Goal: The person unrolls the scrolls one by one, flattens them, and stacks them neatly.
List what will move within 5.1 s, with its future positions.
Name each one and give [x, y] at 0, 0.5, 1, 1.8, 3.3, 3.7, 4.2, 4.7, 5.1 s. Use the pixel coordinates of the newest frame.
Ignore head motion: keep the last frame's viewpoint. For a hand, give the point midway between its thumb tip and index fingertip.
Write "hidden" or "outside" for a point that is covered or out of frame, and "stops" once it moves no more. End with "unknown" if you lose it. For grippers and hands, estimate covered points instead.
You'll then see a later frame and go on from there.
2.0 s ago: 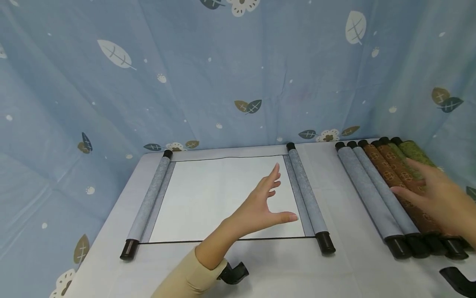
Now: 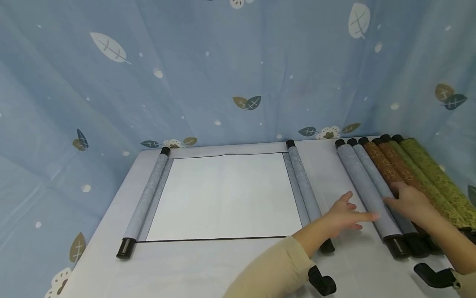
light blue double-roller scroll: [373, 188] [372, 187] [367, 188] [362, 195] [305, 185] [281, 179] [251, 182] [235, 184] [233, 188]
left hand: [365, 204] [377, 219] [371, 215] [355, 203] [296, 188] [271, 186] [240, 188] [223, 189] [222, 193]

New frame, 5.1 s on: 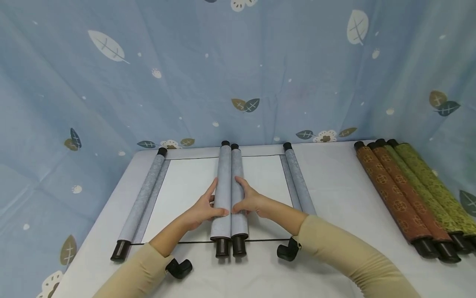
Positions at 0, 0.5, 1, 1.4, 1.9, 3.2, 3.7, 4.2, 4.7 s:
left hand: [220, 195] [218, 198] [223, 197] [221, 199] [217, 201] [216, 202] [215, 203] [208, 201] [199, 200]
right hand: [231, 195] [225, 196] [225, 198] [230, 199] [235, 202] [243, 198] [243, 200] [253, 201] [260, 197]

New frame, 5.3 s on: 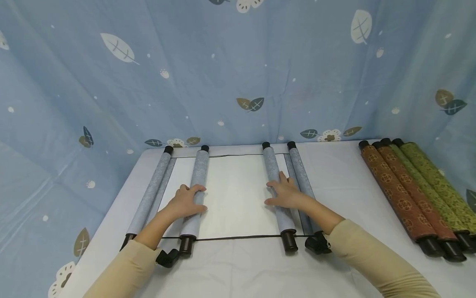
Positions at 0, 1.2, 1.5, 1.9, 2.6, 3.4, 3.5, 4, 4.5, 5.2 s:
light blue double-roller scroll: [237, 193] [235, 193] [234, 193] [234, 192] [238, 192] [239, 189] [242, 187] [246, 188] stops
left hand: [203, 199] [186, 196] [192, 199] [190, 202] [181, 201] [179, 195] [181, 193] [182, 193] [180, 194] [177, 194]
right hand: [266, 193] [276, 195] [272, 196] [275, 196] [284, 185] [290, 177] [295, 175] [300, 178] [307, 179] [313, 185]

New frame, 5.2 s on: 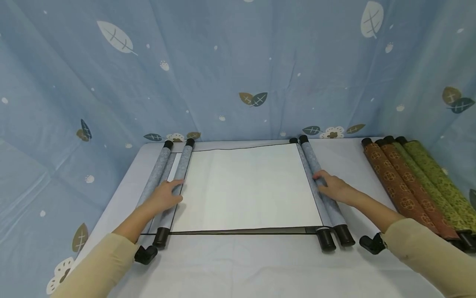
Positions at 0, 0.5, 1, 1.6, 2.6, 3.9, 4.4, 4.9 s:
left hand: [177, 190] [174, 191] [174, 184] [176, 189] [169, 193] [185, 181] [190, 180] [201, 178]
right hand: [316, 183] [317, 185] [319, 185] [319, 185] [318, 185] [331, 179] [337, 173] [352, 172]

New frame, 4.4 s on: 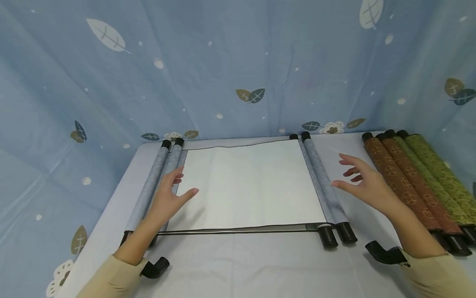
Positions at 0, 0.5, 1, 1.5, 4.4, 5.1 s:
brown patterned double-roller scroll: [408, 181] [408, 181] [408, 181] [408, 181] [392, 192] [389, 201]
left hand: [187, 180] [198, 178] [229, 186] [257, 182] [393, 224] [388, 219]
right hand: [336, 170] [352, 169] [379, 170] [413, 168] unknown

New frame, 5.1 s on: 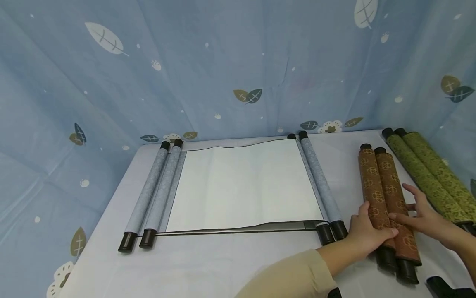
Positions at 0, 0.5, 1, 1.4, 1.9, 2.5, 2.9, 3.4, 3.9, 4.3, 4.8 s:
brown patterned double-roller scroll: [385, 199] [384, 213] [372, 202] [350, 192] [319, 185] [287, 182] [265, 180] [239, 181] [244, 183] stops
left hand: [385, 216] [389, 215] [374, 205] [352, 196] [315, 186] [280, 185] [256, 184] [231, 186] [235, 187] [237, 189] [229, 190]
right hand: [402, 198] [389, 214] [382, 205] [354, 191] [325, 182] [292, 180] [268, 179] [243, 180] [247, 182] [245, 189] [254, 188]

